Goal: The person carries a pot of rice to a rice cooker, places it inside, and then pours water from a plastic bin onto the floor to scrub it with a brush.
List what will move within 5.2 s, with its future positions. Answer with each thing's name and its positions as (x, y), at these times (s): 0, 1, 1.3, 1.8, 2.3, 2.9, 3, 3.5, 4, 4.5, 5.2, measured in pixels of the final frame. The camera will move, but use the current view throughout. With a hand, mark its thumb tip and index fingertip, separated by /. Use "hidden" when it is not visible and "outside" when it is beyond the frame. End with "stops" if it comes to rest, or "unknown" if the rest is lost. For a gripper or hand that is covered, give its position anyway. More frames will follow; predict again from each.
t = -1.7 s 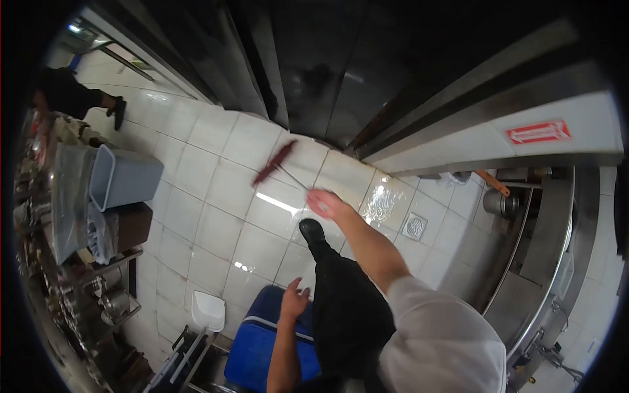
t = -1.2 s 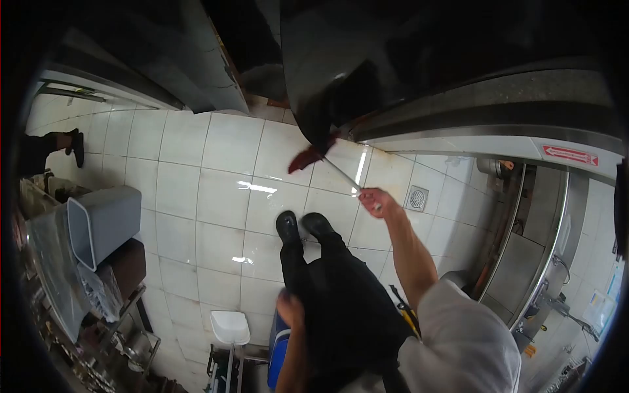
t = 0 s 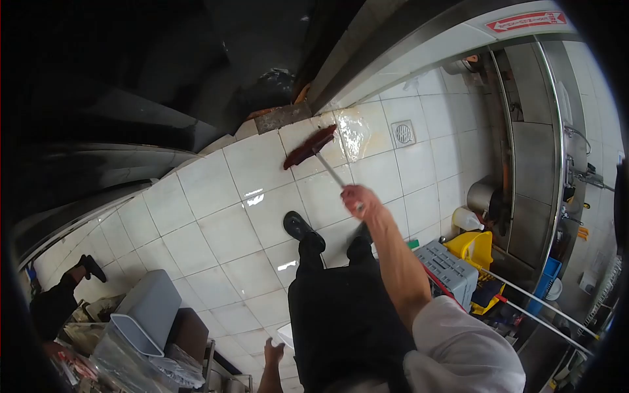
red floor squeegee with white handle: (316, 153) (246, 228) (371, 176) (282, 271) (360, 242) (229, 302) (258, 289) (221, 342) (320, 278) (359, 245) (414, 245)
left hand: (281, 340)/(269, 332) (295, 316)/(288, 310) (308, 336)/(302, 332) (352, 349)/(344, 345) (354, 364)/(352, 359) (287, 381)/(285, 377) (286, 383)/(285, 379) (283, 382)/(282, 378) (280, 383)/(278, 378) (289, 376)/(284, 370) (312, 347)/(306, 340)
right hand: (345, 188)/(341, 189) (282, 259)/(283, 255) (399, 196)/(403, 198) (309, 288)/(310, 288) (384, 274)/(384, 271) (261, 301)/(263, 302) (291, 290)/(293, 292) (239, 347)/(245, 348) (322, 307)/(325, 306) (355, 281)/(354, 282) (412, 286)/(412, 276)

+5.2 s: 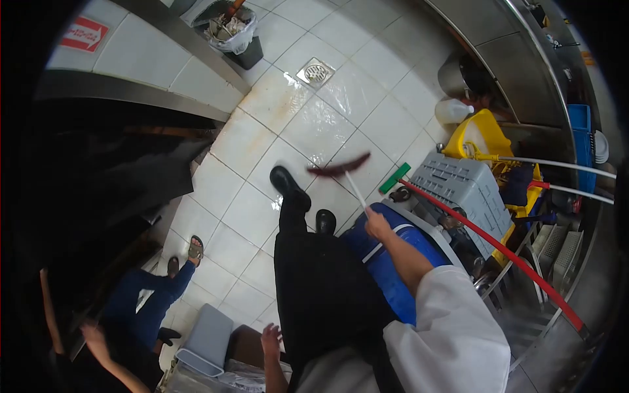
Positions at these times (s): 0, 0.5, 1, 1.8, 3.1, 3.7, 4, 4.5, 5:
red floor squeegee with white handle: (347, 174) (319, 114) (253, 70) outside outside outside outside outside outside
left hand: (275, 324)/(272, 318) (187, 206)/(176, 195) (175, 109)/(176, 104) (255, 43)/(250, 48) unknown
right hand: (371, 222)/(369, 209) (323, 171)/(328, 160) (251, 94)/(253, 94) (304, 3)/(307, 2) outside outside outside outside outside

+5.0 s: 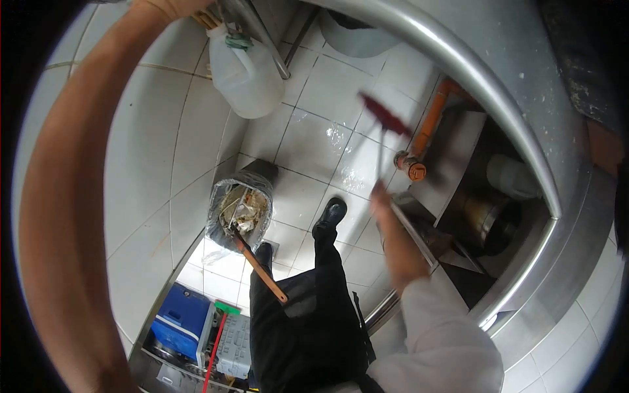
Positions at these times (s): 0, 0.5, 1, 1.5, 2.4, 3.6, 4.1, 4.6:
red floor squeegee with white handle: (382, 128) (320, 113) (267, 138) (296, 141) (284, 212) (403, 183) (416, 153) (343, 173)
lined waste bin holding scraps and a wooden-handled strainer: (242, 208) (242, 208) (244, 211) (240, 214) (214, 231) (207, 213) (211, 213) (215, 209)
left hand: outside (194, 98)/(173, 75) (228, 245)/(229, 242) (220, 240)/(219, 236) (180, 228)/(179, 228) (181, 204)/(174, 198) (211, 227)/(216, 222) (222, 217)/(223, 215)
right hand: (378, 174)/(377, 175) (331, 169)/(333, 160) (293, 188)/(295, 178) (309, 188)/(314, 180) (296, 259)/(300, 245) (396, 216)/(395, 211) (418, 198)/(416, 191) (362, 220)/(360, 211)

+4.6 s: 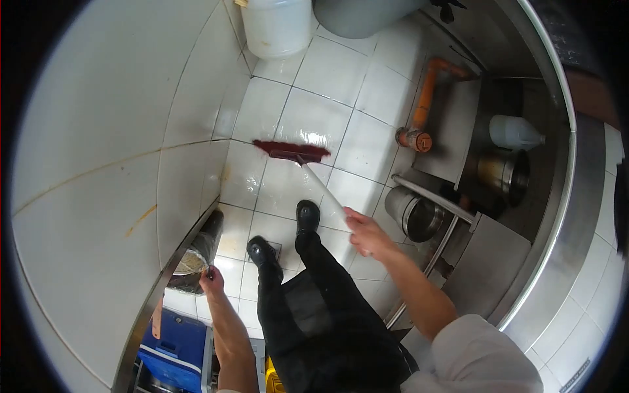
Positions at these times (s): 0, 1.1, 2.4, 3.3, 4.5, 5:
red floor squeegee with white handle: (302, 163) (318, 263) (225, 363) (145, 350) (123, 346) (117, 340)
lined waste bin holding scraps and a wooden-handled strainer: (195, 259) (182, 247) stops
left hand: (202, 265)/(202, 263) outside/(98, 380) unknown
right hand: (347, 212)/(342, 204) (344, 297)/(337, 296) (240, 384)/(242, 386) (152, 349)/(155, 350) (140, 364)/(141, 365) (121, 338)/(122, 339)

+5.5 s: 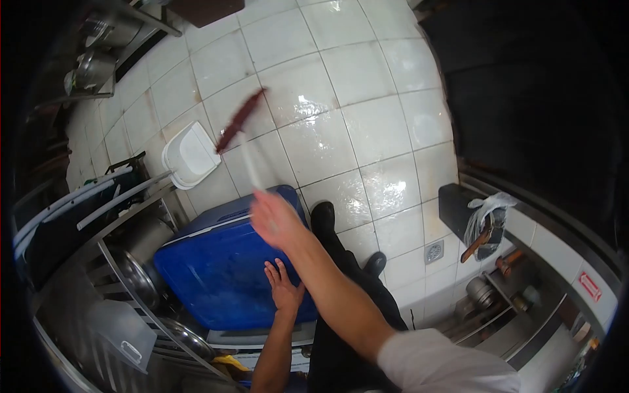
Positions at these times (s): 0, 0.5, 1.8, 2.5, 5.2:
red floor squeegee with white handle: (242, 135) (389, 200) (455, 276) (454, 328) hidden
left hand: (302, 279)/(278, 257) (306, 284)/(280, 258) (352, 319)/(339, 304) (415, 339)/(413, 324) unknown
right hand: (260, 185)/(270, 199) (396, 238)/(401, 246) (439, 296)/(436, 298) (427, 354)/(425, 350) unknown

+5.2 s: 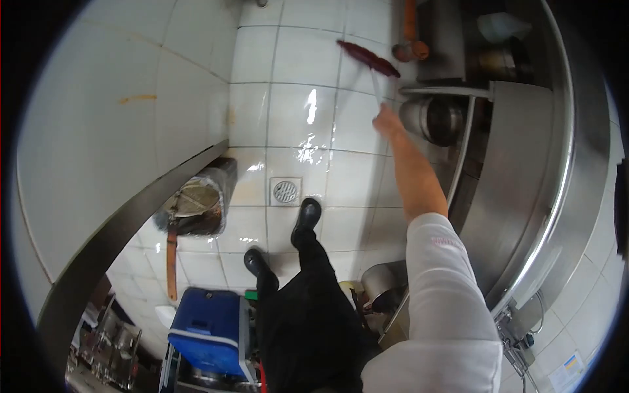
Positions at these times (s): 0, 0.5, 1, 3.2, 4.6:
red floor squeegee with white handle: hidden hidden (268, 87) (289, 286) (221, 251)

